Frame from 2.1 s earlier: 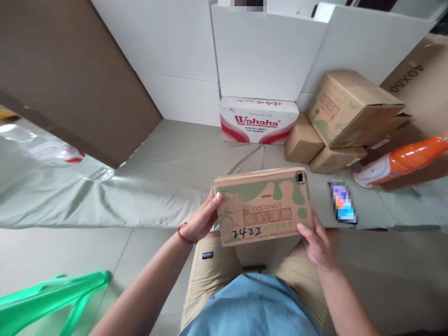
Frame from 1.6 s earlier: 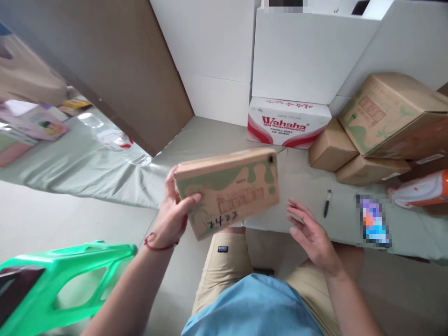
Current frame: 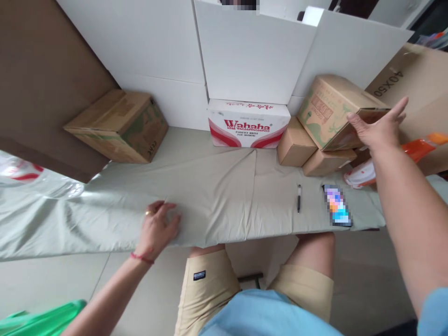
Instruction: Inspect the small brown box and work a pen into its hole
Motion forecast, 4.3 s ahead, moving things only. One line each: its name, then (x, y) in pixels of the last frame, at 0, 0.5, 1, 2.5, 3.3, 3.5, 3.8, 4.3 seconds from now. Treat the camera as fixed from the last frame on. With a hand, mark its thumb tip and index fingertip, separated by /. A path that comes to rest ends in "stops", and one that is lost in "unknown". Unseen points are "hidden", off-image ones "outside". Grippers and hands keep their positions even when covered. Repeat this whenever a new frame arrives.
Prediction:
small brown box with green print and corner hole: (339, 113) (338, 110) (354, 128) (252, 263) (253, 225) (252, 226) (243, 227) (271, 220)
left hand: (178, 213)/(175, 207) (178, 228)/(179, 216) (177, 227)/(179, 217) (208, 255)/(214, 250) (185, 253)/(198, 257) (174, 256)/(189, 246) (178, 243)/(187, 239) (222, 299)/(237, 235)
right hand: (353, 115)/(404, 97) (338, 126)/(394, 107) (398, 147)/(387, 134) (298, 269)/(294, 230) (321, 235)/(311, 219) (314, 239)/(304, 227) (300, 244)/(288, 236) (311, 222)/(309, 210)

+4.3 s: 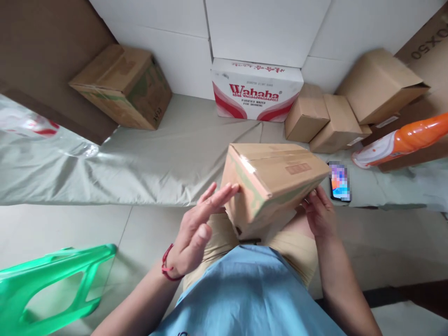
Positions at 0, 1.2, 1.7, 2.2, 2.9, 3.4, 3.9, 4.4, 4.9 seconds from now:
small brown box with green print and corner hole: (270, 185) (256, 170) (256, 187) (264, 177) (259, 170) (257, 173) stops
black and clear pen: hidden hidden hidden hidden (379, 104) (247, 86) (235, 51) hidden (248, 98)
left hand: (218, 231)/(236, 190) (164, 180)/(205, 183) (252, 249)/(265, 212) (270, 239)/(287, 205) (281, 212)/(280, 184) stops
right hand: (309, 192)/(310, 183) (307, 186)/(325, 146) unknown

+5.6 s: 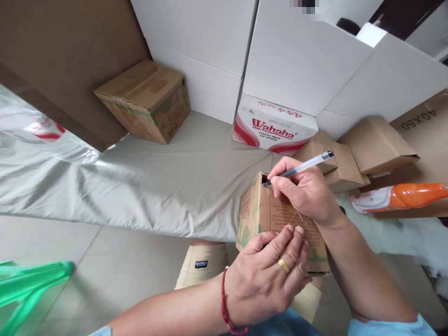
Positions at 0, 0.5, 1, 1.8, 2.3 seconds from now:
black and clear pen: (299, 168) (304, 166) (306, 162) (299, 162) (341, 161)
right hand: (272, 179)/(274, 185) (280, 174)/(281, 181) (280, 168)/(281, 176) (270, 166)/(272, 171) (302, 158)/(302, 162)

